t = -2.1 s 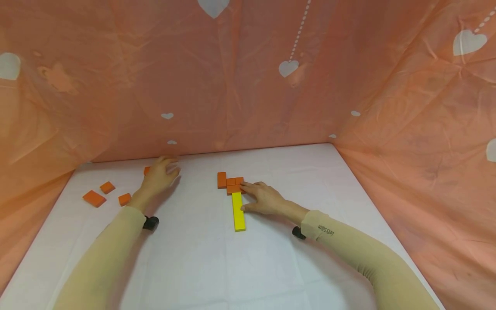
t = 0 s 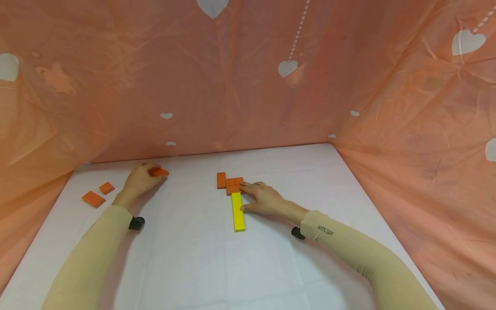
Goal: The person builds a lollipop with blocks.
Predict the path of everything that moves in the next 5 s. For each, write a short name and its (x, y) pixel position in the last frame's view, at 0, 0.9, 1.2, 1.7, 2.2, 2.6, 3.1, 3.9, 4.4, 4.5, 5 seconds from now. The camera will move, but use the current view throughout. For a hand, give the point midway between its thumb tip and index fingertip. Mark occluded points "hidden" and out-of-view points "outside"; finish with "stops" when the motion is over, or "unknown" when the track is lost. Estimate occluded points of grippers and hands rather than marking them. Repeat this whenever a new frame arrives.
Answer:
orange rectangular block: (159, 172) (201, 165) (219, 165) (238, 167) (247, 173) stops
left hand: (160, 173) (199, 166) (218, 165) (236, 167) (246, 173) (247, 177) (245, 171) (245, 173) (245, 174) (245, 174) (238, 166)

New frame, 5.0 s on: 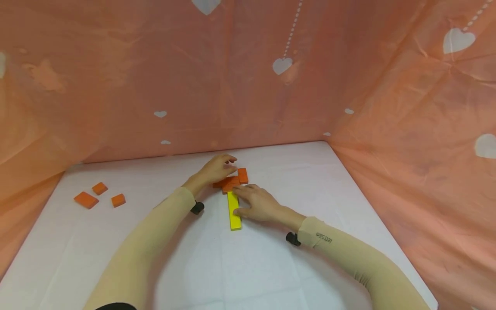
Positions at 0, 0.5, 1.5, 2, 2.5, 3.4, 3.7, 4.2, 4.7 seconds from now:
orange square block: (119, 200) (119, 200) (119, 200) (118, 200) (120, 200) (179, 172) (199, 168) (222, 166) (227, 170)
left hand: (233, 165) (202, 163) (120, 189) (115, 202) (118, 200) (174, 173) (196, 168) (219, 167) (225, 170)

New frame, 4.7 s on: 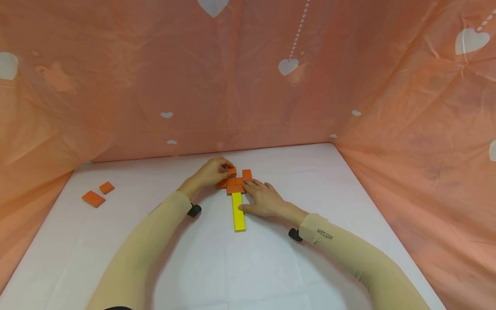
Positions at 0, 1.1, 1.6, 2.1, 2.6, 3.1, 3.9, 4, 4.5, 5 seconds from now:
left hand: (229, 171) (229, 172) (228, 173) (228, 173) (228, 174) (209, 162) (125, 170) (117, 173) (108, 184) (104, 187)

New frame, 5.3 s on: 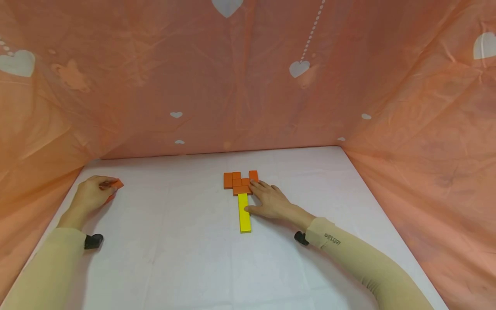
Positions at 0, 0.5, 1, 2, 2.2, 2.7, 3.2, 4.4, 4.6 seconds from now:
orange square block: (117, 184) (136, 179) (174, 166) (237, 165) (243, 169) (245, 174) stops
left hand: (114, 184) (135, 178) (169, 167) (234, 165) (239, 168) (243, 173) (243, 175) (215, 164) (196, 165)

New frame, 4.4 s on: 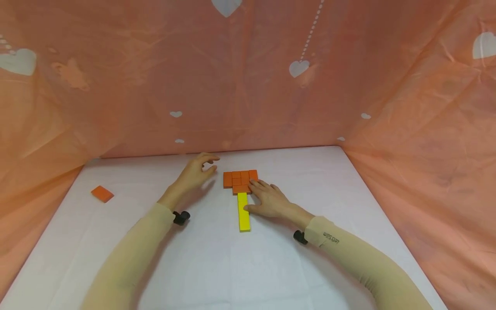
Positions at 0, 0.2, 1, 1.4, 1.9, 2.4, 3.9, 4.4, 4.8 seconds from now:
orange rectangular block: (102, 194) (102, 194) (102, 194) (103, 194) (105, 195) (107, 194) (192, 157) (221, 158) (234, 161)
left hand: (215, 164) (195, 164) (112, 177) (98, 189) (97, 195) (100, 194) (185, 160) (215, 161) (227, 162)

